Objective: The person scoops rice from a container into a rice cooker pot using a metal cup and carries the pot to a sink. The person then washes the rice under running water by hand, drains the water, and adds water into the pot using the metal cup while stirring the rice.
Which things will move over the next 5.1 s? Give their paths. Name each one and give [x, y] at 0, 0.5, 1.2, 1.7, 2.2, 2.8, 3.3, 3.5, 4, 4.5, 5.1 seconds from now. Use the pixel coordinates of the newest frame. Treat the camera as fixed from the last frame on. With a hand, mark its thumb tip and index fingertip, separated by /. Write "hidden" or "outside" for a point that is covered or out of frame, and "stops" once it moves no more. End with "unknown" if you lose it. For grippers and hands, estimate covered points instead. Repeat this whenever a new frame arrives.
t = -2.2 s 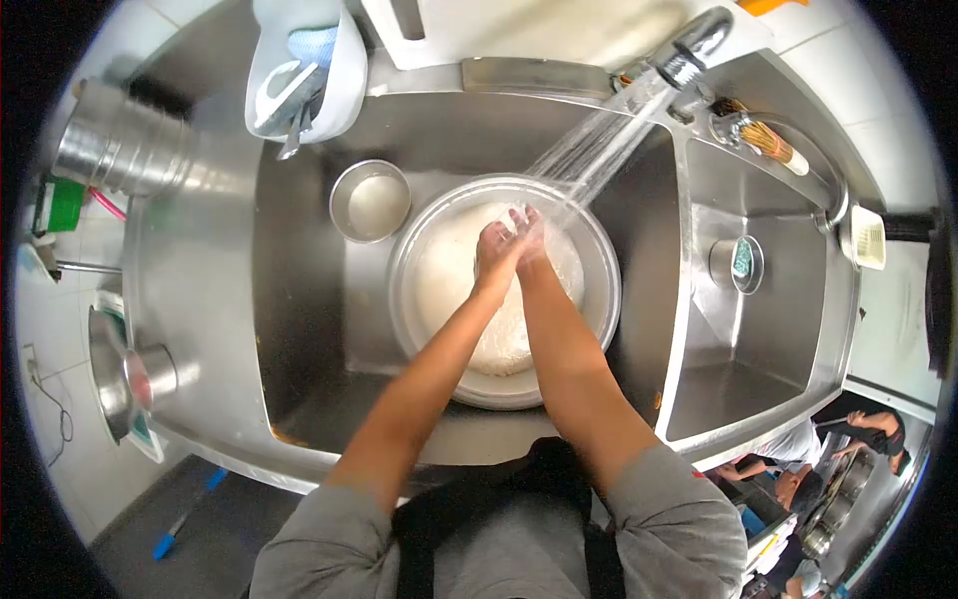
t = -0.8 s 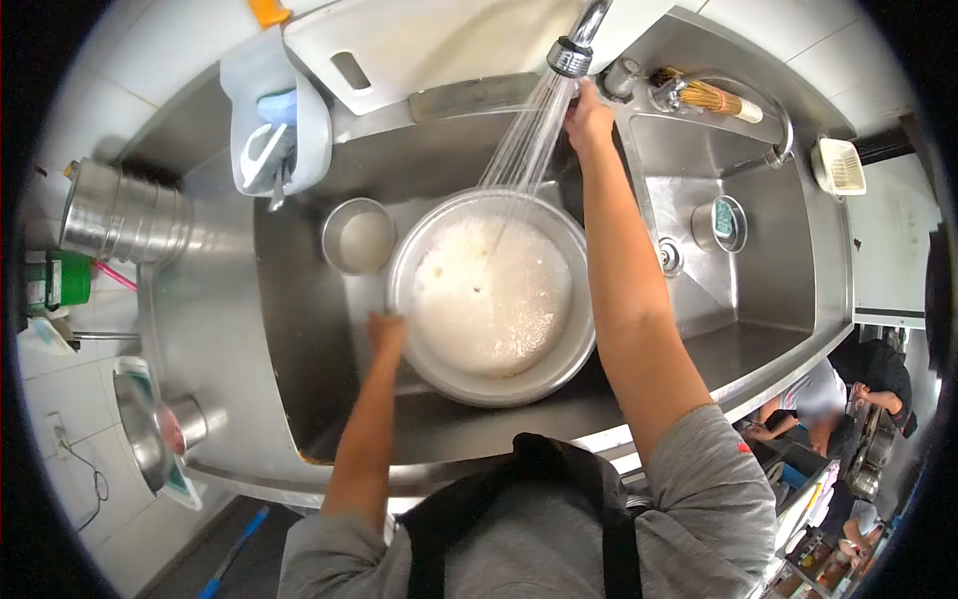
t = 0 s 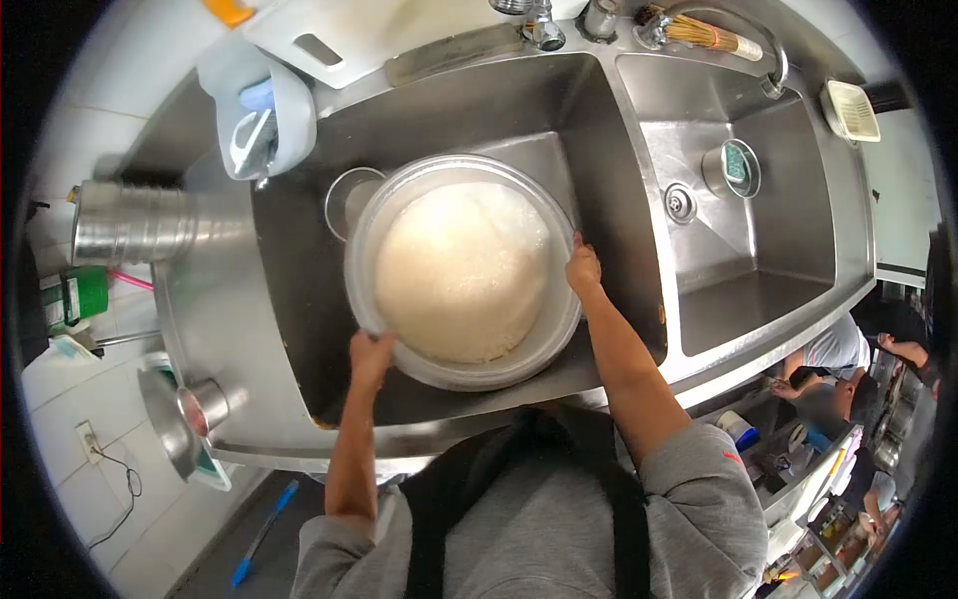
left hand: [392, 329]/[384, 335] [374, 321]/[368, 329] [383, 302]/[378, 320] [389, 293]/[377, 319] [395, 287]/[387, 309] [413, 278]/[400, 295] [420, 273]/[404, 299] [421, 272]/[407, 297] [431, 265]/[416, 288] [437, 258]/[422, 278] [440, 255]/[423, 279]
right hand: [572, 260]/[583, 231] [559, 261]/[563, 242] [552, 268]/[567, 251] [557, 266]/[567, 251] [552, 266]/[567, 253] [560, 270]/[565, 252] stops

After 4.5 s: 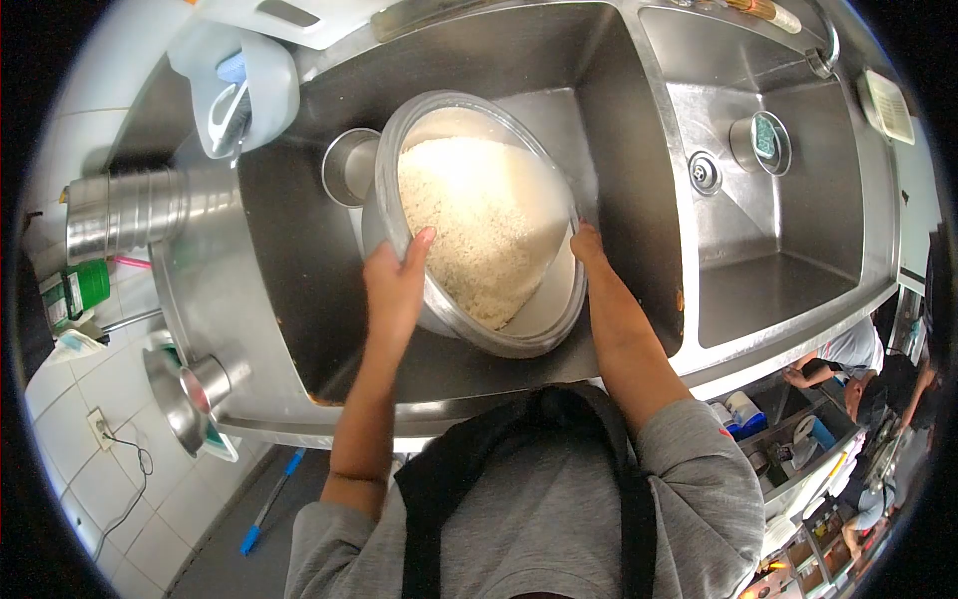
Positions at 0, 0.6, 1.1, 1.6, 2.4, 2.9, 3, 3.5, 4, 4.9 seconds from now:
large metal rice cooker pot: [477, 225] [479, 224] [467, 226] [360, 311] [231, 332] [209, 344] [207, 347] [215, 331] [219, 333] [219, 338]
metal cup labeled Rice: hidden hidden hidden hidden hidden hidden hidden hidden [811, 54] [517, 47]
left hand: [428, 233]/[414, 253] [431, 230]/[415, 255] [403, 244]/[393, 246] [249, 412]/[246, 390] [199, 444]/[210, 443] [191, 454]/[189, 469] [191, 458]/[187, 472] [193, 446]/[187, 444] stops
right hand: [578, 234]/[584, 220] [578, 236]/[585, 219] [569, 224]/[579, 223] [538, 188]/[548, 189] [276, 189]/[294, 181] outside outside unknown

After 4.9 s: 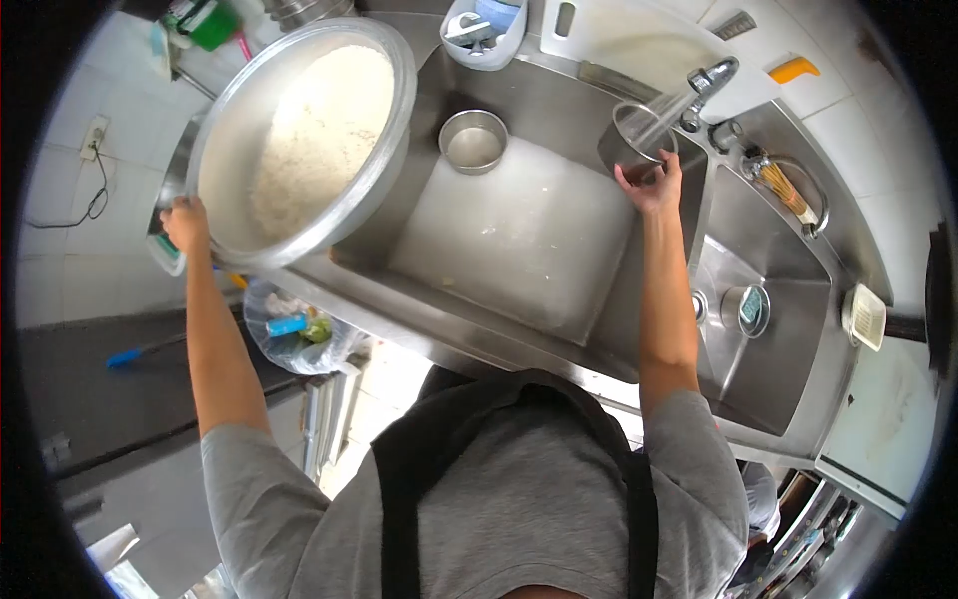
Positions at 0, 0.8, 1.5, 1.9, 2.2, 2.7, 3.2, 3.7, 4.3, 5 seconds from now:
large metal rice cooker pot: [302, 147] [309, 141] [302, 141] [287, 151] [277, 156] [287, 149] [297, 150] [305, 142] [297, 145] [297, 145]
metal cup labeled Rice: [636, 142] [652, 140] [679, 127] hidden hidden hidden hidden [654, 129] [678, 133] [669, 120]
right hand: [663, 152]/[651, 156] [652, 161]/[636, 154] [662, 134]/[643, 131] unknown

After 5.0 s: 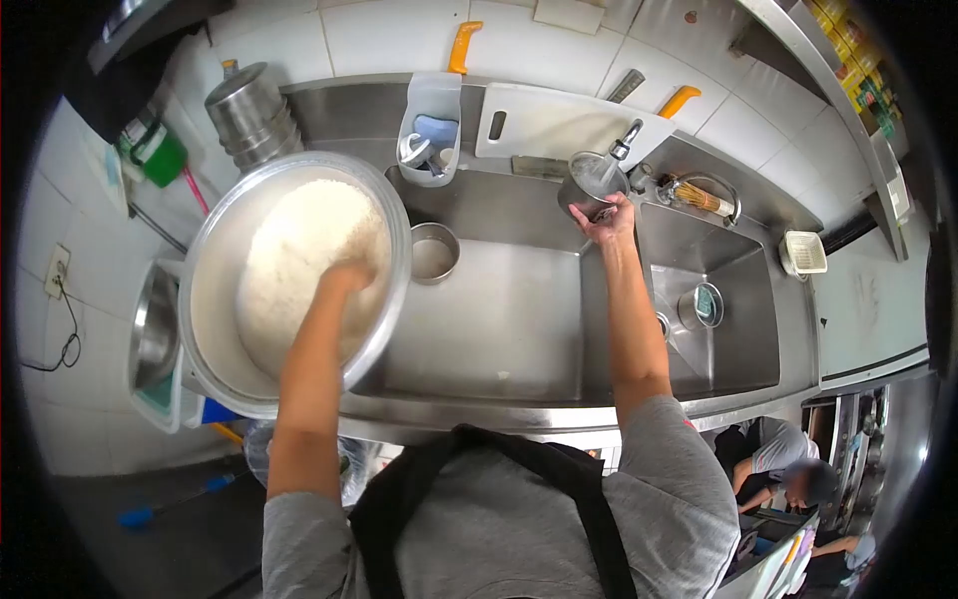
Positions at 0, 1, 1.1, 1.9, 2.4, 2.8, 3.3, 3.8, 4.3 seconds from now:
metal cup labeled Rice: [591, 184] [593, 190] [589, 191] [315, 182] [557, 212] [562, 207] [569, 211] [573, 203] [569, 203]
left hand: [374, 280]/[363, 266] [338, 248]/[325, 254] [338, 241]/[326, 245] [335, 244]/[338, 245] [352, 199]/[337, 191] [322, 286]/[317, 278] [300, 191]/[300, 192] [329, 283]/[324, 281] [393, 272]/[390, 270]
right hand: [609, 196]/[593, 192] [608, 198]/[594, 191] [604, 198]/[590, 190] [340, 210]/[322, 156] [576, 214]/[567, 216] [583, 210]/[578, 213] [588, 213]/[586, 217] [594, 208]/[588, 212] [588, 205]/[584, 208]

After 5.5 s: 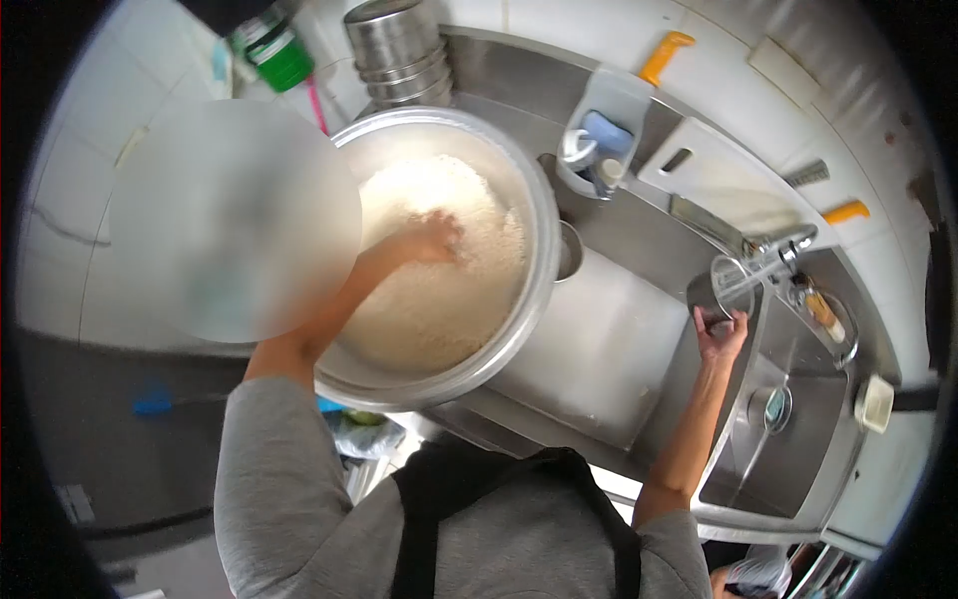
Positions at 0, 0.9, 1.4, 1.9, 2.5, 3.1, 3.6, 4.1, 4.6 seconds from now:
metal cup labeled Rice: [721, 291] [747, 294] [739, 290] [732, 287] [754, 279] [751, 287] [724, 264] [497, 191] [672, 237]
left hand: [455, 238]/[459, 221] [431, 276]/[426, 234] unknown
right hand: [737, 308]/[730, 306] [756, 314]/[749, 307] unknown

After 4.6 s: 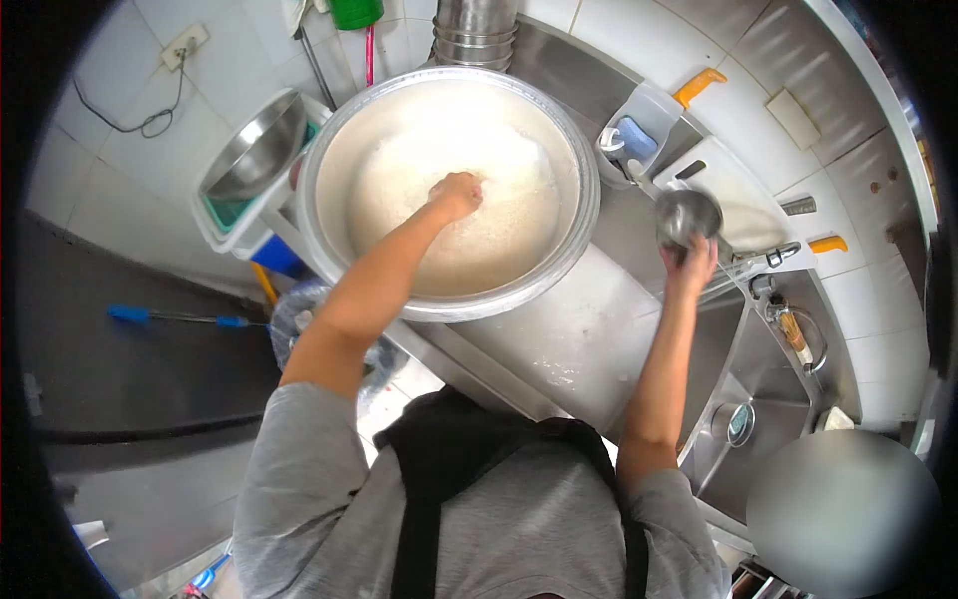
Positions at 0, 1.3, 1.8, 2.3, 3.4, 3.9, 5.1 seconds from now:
metal cup labeled Rice: [687, 220] [713, 271] [716, 277] [709, 274] [710, 273] [711, 273] [740, 281]
left hand: [479, 201]/[473, 197] [527, 268]/[526, 264] [388, 147]/[386, 148] [505, 110]/[510, 109] [403, 264]/[387, 258] [473, 224]/[456, 207] [567, 106]/[595, 117]
right hand: [695, 234]/[701, 231] [727, 283]/[719, 278] [728, 291]/[721, 288] [719, 287]/[714, 290] [721, 282]/[716, 280] [723, 287]/[715, 285] [747, 295]/[741, 290]

